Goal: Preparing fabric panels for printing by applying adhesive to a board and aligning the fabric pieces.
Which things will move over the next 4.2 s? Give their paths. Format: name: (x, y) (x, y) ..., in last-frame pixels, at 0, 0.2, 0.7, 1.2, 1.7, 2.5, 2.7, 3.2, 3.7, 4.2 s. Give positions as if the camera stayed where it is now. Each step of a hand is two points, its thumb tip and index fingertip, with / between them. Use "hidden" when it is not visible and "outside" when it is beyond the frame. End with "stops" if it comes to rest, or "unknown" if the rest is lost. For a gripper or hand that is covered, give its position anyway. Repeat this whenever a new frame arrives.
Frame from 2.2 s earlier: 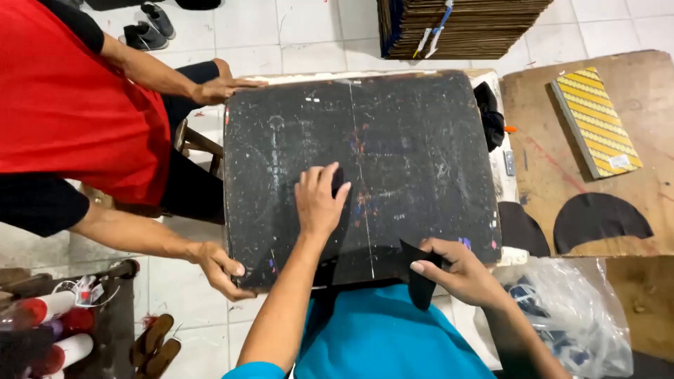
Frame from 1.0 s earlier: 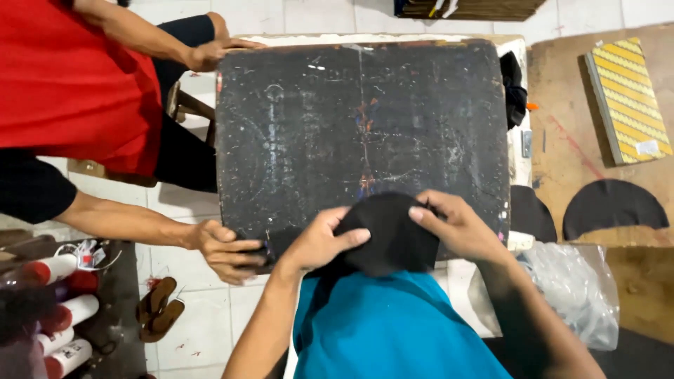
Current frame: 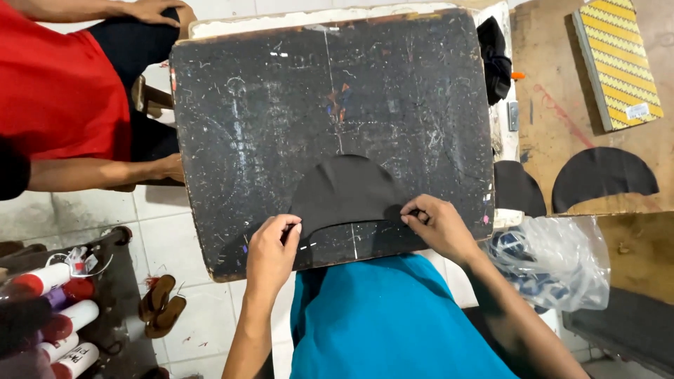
black half-moon fabric panel: (348, 192) (349, 199) (351, 206) (350, 203) (346, 209) stops
black half-moon fabric panel: (516, 187) (516, 187) (516, 187) (516, 187) (516, 187) (516, 187) (522, 183) (558, 183) (591, 162) (461, 210)
left hand: (297, 228)/(300, 221) (299, 237)/(301, 232) (302, 245)/(301, 243) (349, 234)/(347, 204) (326, 272)/(297, 229) (436, 213)/(428, 165) (440, 214)/(431, 167) (440, 214)/(435, 166) (442, 216)/(432, 164) (367, 187)/(388, 171)
right hand: (410, 220)/(403, 214) (412, 227)/(407, 220) (411, 231)/(408, 225) (368, 220)/(365, 198) (394, 265)/(409, 220) (492, 211)/(490, 202) (476, 203)/(480, 198) (584, 189)/(585, 188) (655, 177)/(639, 170) (529, 232)/(512, 230)

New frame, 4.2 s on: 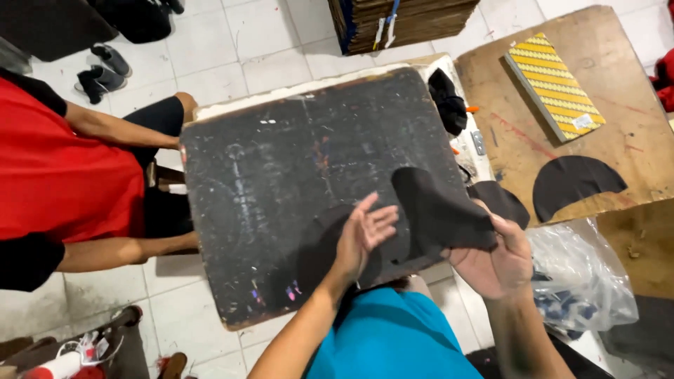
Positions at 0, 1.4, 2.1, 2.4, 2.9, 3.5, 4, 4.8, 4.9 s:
black half-moon fabric panel: (440, 214) (315, 122) (316, 127) stops
left hand: (359, 210)/(376, 196) (273, 147)/(273, 141) (276, 157)/(277, 155) (290, 160)/(288, 144) (317, 167)/(297, 140) (328, 215)/(303, 185) (370, 231)/(350, 194) (449, 281)/(413, 267) (453, 279)/(423, 262)
right hand: (497, 218)/(482, 219) (372, 136)/(374, 132) (371, 142)/(370, 138) (350, 135)/(346, 118) (300, 131)/(294, 101) (451, 194)/(453, 171) (510, 210)/(508, 206) (468, 220)/(465, 217) (472, 217)/(465, 213)

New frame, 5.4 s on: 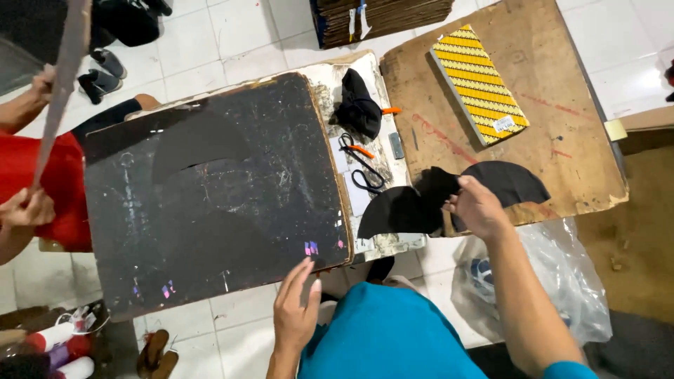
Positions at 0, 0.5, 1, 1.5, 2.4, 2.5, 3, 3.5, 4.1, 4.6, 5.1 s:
black half-moon fabric panel: (435, 189) (305, 280) (279, 362) (293, 358) (237, 343) (227, 326) (191, 256) (198, 232) (205, 248) (213, 253) (205, 258)
left hand: (317, 285)/(311, 264) (286, 248)/(325, 255) (275, 353)/(286, 356) (271, 361)/(296, 331) (195, 357)/(211, 343) (187, 336)/(201, 314) (149, 263)/(154, 258) (144, 258)/(140, 236) (156, 286)/(162, 284) (166, 295)/(166, 296) (196, 297)/(181, 265)
right hand: (460, 181)/(460, 185) (317, 318)/(322, 319) (338, 330)/(325, 287) (323, 337)/(336, 338) (285, 326)/(295, 332) (268, 314)/(278, 319) (217, 239)/(221, 241) (250, 244)/(250, 224) (249, 262)/(252, 264) (263, 270)/(265, 263) (171, 298)/(178, 261)

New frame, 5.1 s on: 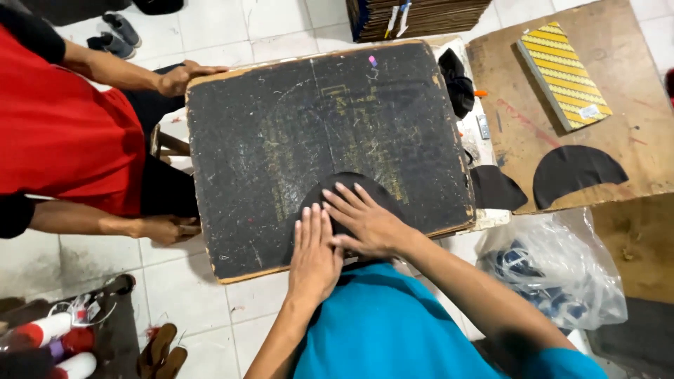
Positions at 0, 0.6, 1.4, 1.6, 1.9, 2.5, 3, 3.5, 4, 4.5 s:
black half-moon fabric panel: (495, 187) (495, 187) (478, 187) (477, 186) (522, 159) (356, 244) (333, 220) (327, 190) (324, 116) (307, 74)
left hand: (340, 248)/(325, 214) (336, 249)/(300, 221) (420, 187)/(395, 153) (420, 187)/(398, 151) (424, 189)/(398, 153) (338, 229)/(359, 218) (306, 220)/(309, 218) (308, 183)/(315, 177) (284, 125)/(279, 105) (268, 88)/(262, 73)
right hand: (330, 243)/(325, 208) (436, 156)/(436, 131) (516, 197)/(527, 190) (518, 191)/(519, 194) (541, 156)/(543, 163) (432, 233)/(414, 222) (373, 213)/(372, 215) (348, 170)/(344, 159) (361, 114)/(361, 109) (351, 78)/(351, 66)

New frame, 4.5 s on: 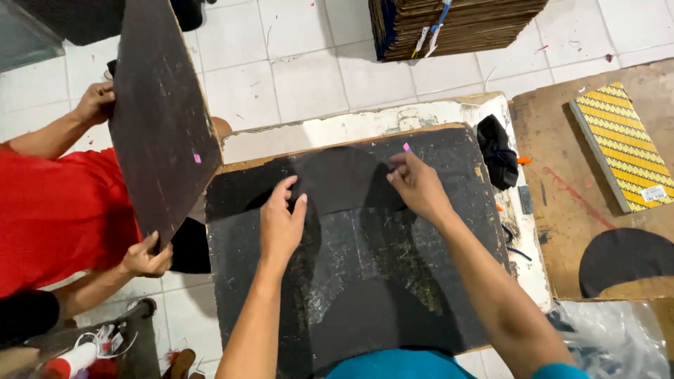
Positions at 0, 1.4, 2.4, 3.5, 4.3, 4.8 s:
left hand: (301, 199)/(294, 179) (302, 224)/(301, 222) (347, 258)/(327, 222) (357, 265)/(358, 238) (325, 309)/(296, 277) (328, 306)/(301, 280)
right hand: (392, 178)/(391, 163) (410, 210)/(409, 203) (360, 259)/(358, 215) (333, 183)/(322, 153) (393, 261)/(399, 219) (404, 256)/(412, 218)

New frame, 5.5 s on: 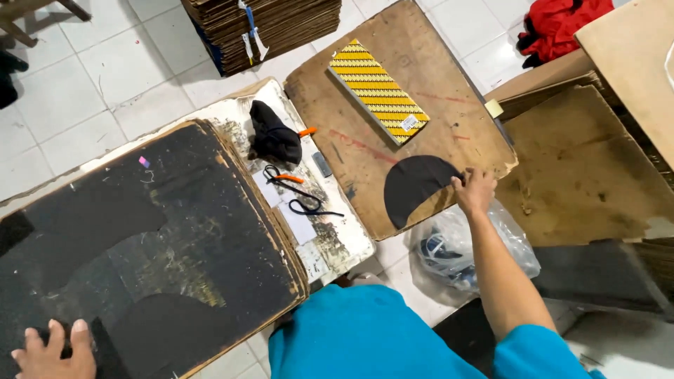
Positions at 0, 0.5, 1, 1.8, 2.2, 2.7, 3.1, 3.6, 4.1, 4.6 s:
black half-moon fabric panel: (418, 183) (423, 190) (428, 233) (392, 329) (415, 377) outside outside (187, 365) (154, 318) (165, 322)
left hand: (78, 315)/(48, 324) (54, 317)/(56, 337) unknown
right hand: (455, 178)/(467, 171) (458, 179)/(467, 182) (448, 241)/(458, 225) outside outside outside outside outside/(198, 374) (180, 326)/(176, 311) (207, 336)/(203, 327)

